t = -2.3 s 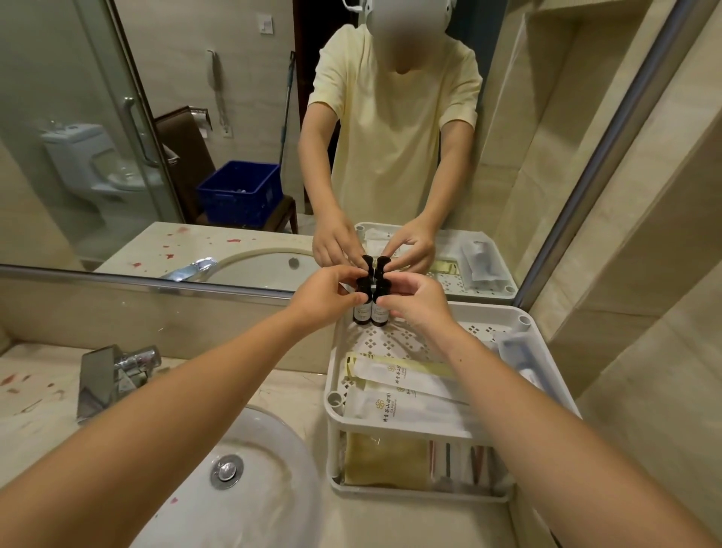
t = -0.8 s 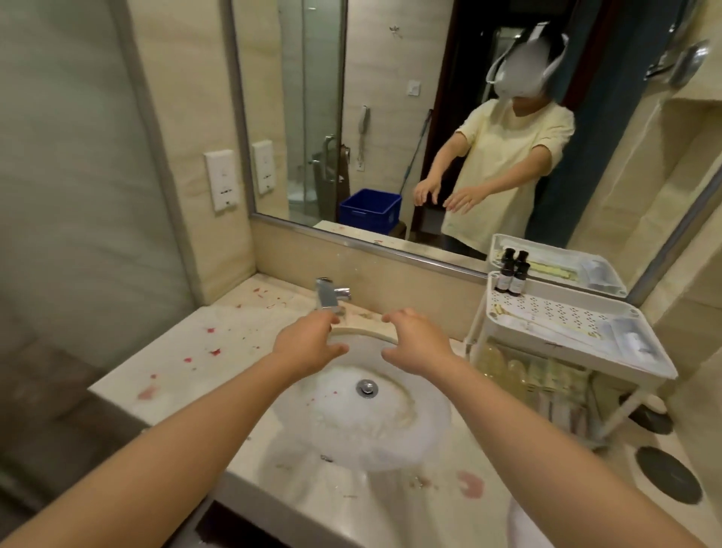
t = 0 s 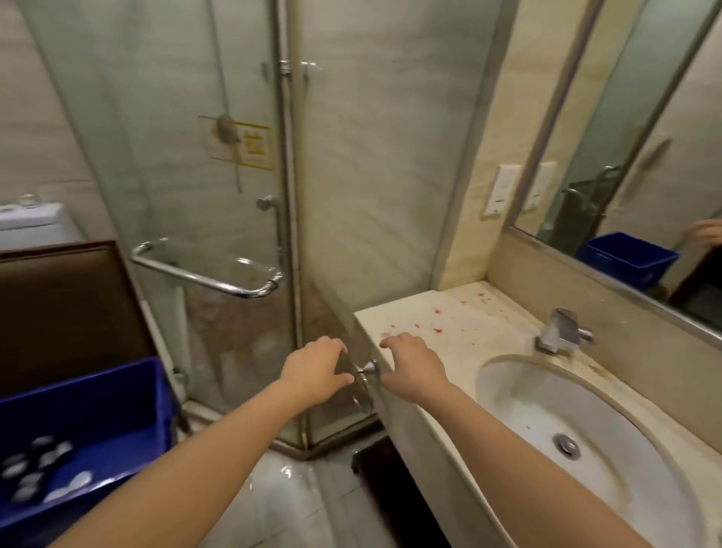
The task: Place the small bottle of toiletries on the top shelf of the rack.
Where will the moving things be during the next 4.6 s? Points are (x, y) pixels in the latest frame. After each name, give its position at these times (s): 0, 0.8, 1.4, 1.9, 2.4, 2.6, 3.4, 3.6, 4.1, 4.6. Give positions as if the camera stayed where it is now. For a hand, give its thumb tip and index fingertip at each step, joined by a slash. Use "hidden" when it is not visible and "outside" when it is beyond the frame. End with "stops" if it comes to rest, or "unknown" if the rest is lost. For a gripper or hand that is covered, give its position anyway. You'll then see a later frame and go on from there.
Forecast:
small dark bottle with white label: hidden hidden hidden hidden hidden hidden (7, 450) (7, 450) (23, 458) (24, 465)
left hand: (355, 373)/(345, 347) (186, 393)/(160, 378) (78, 453)/(37, 447) outside outside outside (15, 449)/(2, 450) (24, 459)/(12, 454) (20, 467)/(23, 460) (27, 472)/(22, 469)
right hand: (381, 369)/(380, 341) (213, 383)/(198, 365) (114, 426)/(85, 407) outside outside outside (54, 427)/(57, 418) (57, 434)/(61, 424) (63, 446)/(65, 433) (71, 459)/(74, 444)

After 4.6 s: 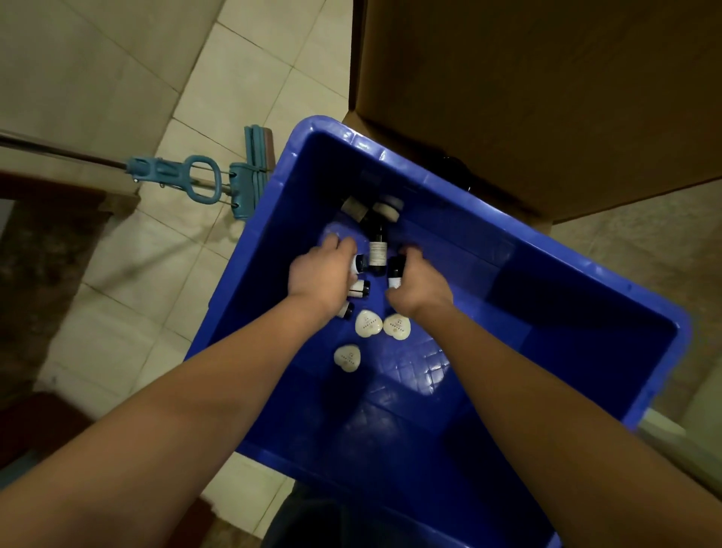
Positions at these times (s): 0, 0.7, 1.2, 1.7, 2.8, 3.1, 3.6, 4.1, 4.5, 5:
small dark bottle with white label: (353, 264) (378, 316) (395, 429) hidden hidden hidden hidden hidden hidden hidden
small dark bottle with white label: (395, 276) (425, 343) (482, 509) outside hidden hidden hidden hidden hidden hidden
left hand: (351, 270)/(347, 249) (379, 297)/(355, 299) (414, 413)/(409, 397) unknown
right hand: (396, 290)/(405, 251) (409, 337)/(425, 321) (516, 485)/(461, 510) unknown

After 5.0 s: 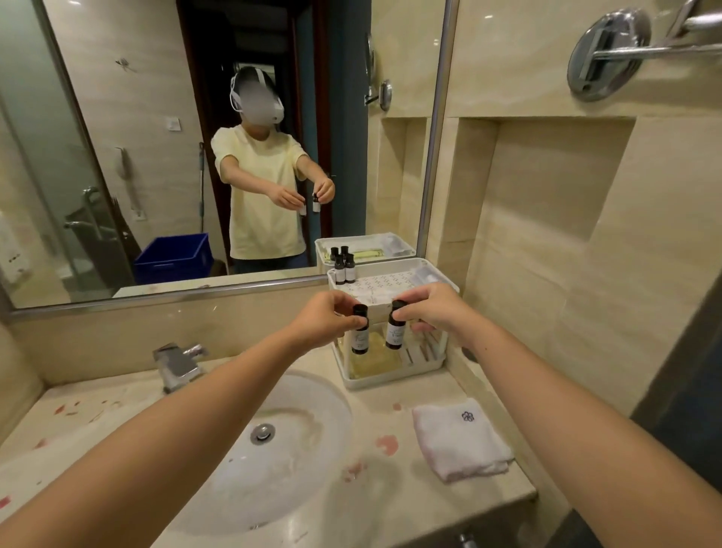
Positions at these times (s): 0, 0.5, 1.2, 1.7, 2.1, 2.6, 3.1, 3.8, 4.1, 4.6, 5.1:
small dark bottle with white label: (360, 330) (368, 263) (361, 265) (358, 268) (359, 267) (359, 265) (359, 265) (359, 265) hidden hidden hidden
small dark bottle with white label: (396, 325) (395, 260) (374, 263) (369, 266) (369, 266) (369, 264) (369, 264) (369, 264) hidden hidden hidden
left hand: (364, 321)/(362, 313) (373, 257)/(367, 249) (364, 256)/(361, 250) (360, 256)/(356, 248) (360, 254)/(356, 244) (353, 258)/(342, 243) (308, 308)/(287, 287) (134, 523)/(85, 504) outside unknown
right hand: (392, 317)/(390, 300) (393, 255)/(391, 244) (372, 261)/(369, 254) (366, 260)/(362, 254) (368, 258)/(365, 246) (369, 255)/(361, 241) (327, 302)/(315, 281) (178, 495)/(150, 466) outside outside unknown

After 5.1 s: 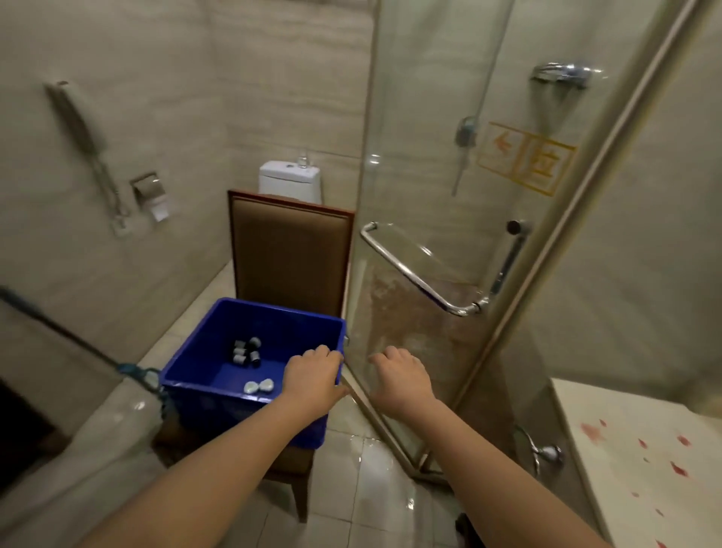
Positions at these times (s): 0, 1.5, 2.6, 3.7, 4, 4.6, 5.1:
small dark bottle with beige label: (239, 359) (239, 359) (239, 359) (242, 365) (241, 358) (241, 331) (258, 309)
small dark bottle with beige label: (255, 357) (255, 357) (255, 357) (259, 356) (263, 348) (268, 328) (284, 316)
left hand: (353, 382)/(342, 351) (211, 334)/(205, 318) (241, 352)/(230, 344) (246, 365)/(239, 370) (244, 359)/(241, 360) (247, 316)/(250, 322) (265, 293)/(266, 297)
right hand: (369, 387)/(368, 359) (243, 326)/(241, 314) (255, 345)/(260, 339) (254, 358)/(259, 356) (259, 350)/(260, 348) (263, 309)/(259, 320) (282, 295)/(278, 305)

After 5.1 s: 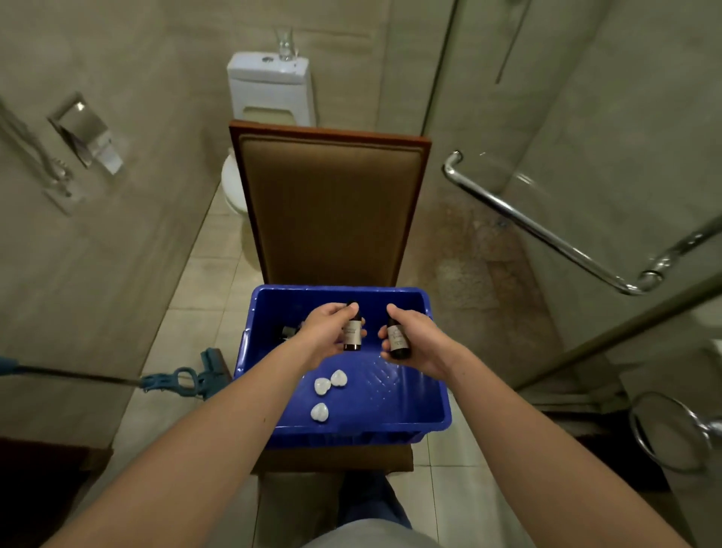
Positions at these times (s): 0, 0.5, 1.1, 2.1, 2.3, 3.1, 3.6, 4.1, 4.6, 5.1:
small dark bottle with beige label: (352, 330) (428, 323) (633, 312) outside outside hidden hidden hidden hidden hidden
small dark bottle with beige label: (397, 337) (474, 339) (690, 342) hidden hidden hidden hidden hidden hidden hidden
left hand: (357, 305)/(357, 308) (447, 309)/(433, 301) (683, 303)/(660, 282) outside unknown
right hand: (387, 307)/(379, 318) (469, 311)/(464, 315) (691, 319)/(702, 308) unknown

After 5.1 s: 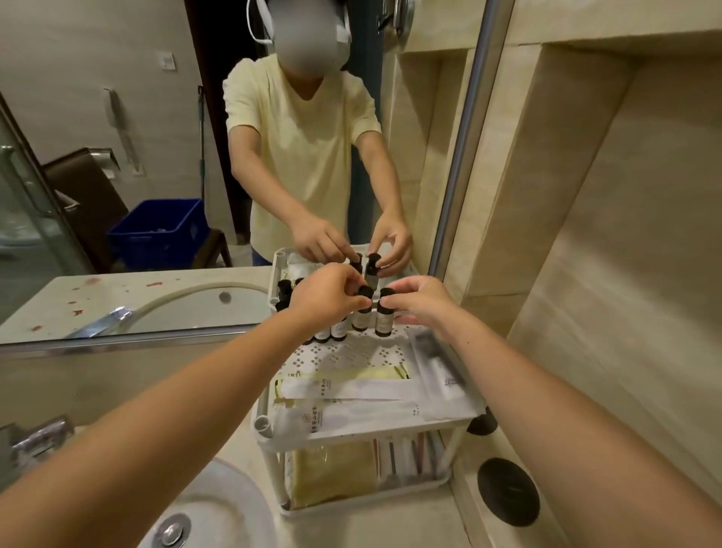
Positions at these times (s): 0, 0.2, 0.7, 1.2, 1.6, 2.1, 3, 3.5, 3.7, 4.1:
small dark bottle with beige label: (362, 311) (358, 313) (355, 317) (345, 329) (345, 329) (345, 329) hidden hidden hidden hidden
small dark bottle with beige label: (385, 313) (380, 313) (371, 316) (370, 319) (370, 319) (370, 319) hidden hidden hidden hidden
left hand: (372, 297)/(365, 285) (368, 298)/(362, 285) (359, 300)/(354, 284) (341, 298)/(335, 275) (281, 340)/(267, 317) (77, 478)/(50, 437) unknown
right hand: (380, 303)/(384, 292) (374, 306)/(376, 291) (367, 309)/(367, 291) (375, 298)/(380, 277) (311, 327)/(318, 301) (137, 463)/(131, 409) unknown

